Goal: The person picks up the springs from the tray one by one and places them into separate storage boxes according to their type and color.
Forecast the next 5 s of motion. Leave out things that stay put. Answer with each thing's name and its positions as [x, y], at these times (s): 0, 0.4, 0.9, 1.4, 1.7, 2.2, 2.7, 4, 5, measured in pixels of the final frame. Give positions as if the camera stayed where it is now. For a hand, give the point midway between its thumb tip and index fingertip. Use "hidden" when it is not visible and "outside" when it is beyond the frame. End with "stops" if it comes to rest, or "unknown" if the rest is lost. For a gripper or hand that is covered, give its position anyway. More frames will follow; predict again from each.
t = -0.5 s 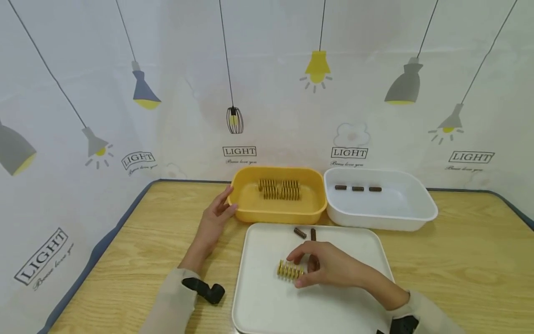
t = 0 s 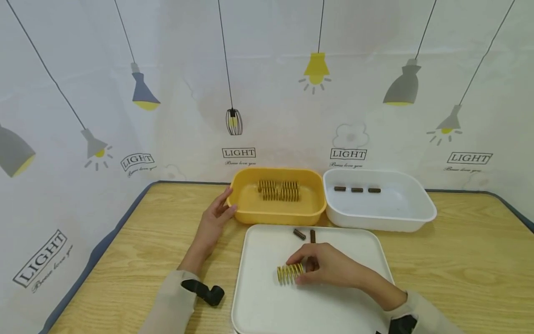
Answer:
large gold spring: [290, 274] [290, 273] [291, 271] [293, 264] [292, 261] [289, 247] [275, 222] [250, 203] [247, 205]
right hand: [290, 268] [291, 269] [291, 265] [294, 260] [292, 258] [289, 245] [276, 222] [252, 201] [251, 197]

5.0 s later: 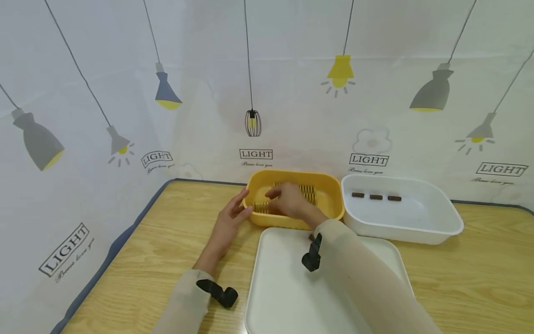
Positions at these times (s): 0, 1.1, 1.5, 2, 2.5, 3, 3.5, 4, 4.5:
large gold spring: [263, 207] [265, 194] stops
small brown spring: [330, 242] [330, 242] [330, 242] [330, 242] [331, 245] [336, 246] [338, 253] stops
right hand: [267, 199] [310, 208] [325, 228] [327, 239] [328, 242] [331, 242] [331, 247] [333, 250] [334, 252]

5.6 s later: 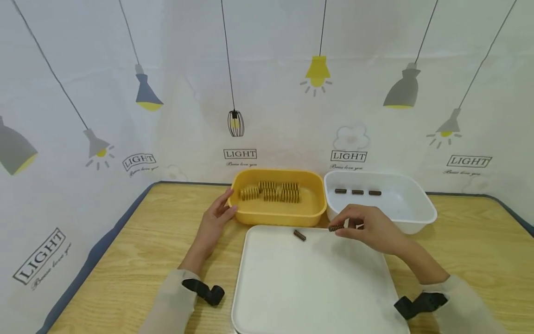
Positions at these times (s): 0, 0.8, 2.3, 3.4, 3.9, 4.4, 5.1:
small brown spring: [335, 227] [345, 202] [351, 200] hidden [348, 193] stops
right hand: [331, 227] [338, 203] [345, 201] [327, 206] [305, 221] [303, 231] [301, 234]

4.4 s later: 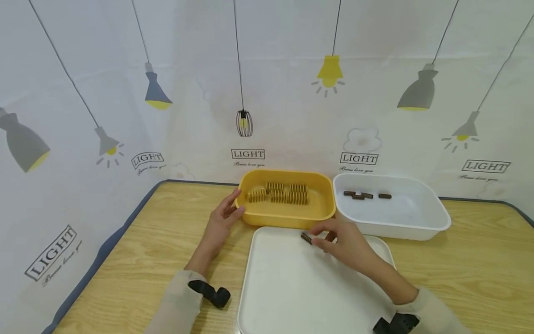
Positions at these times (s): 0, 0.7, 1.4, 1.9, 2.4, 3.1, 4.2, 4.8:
small brown spring: [307, 238] [307, 238] [301, 243] [296, 254] [296, 256] [300, 255] [351, 216] [373, 204]
right hand: [311, 234] [309, 237] [302, 240] [296, 249] [293, 253] [296, 254] [345, 217] [365, 204]

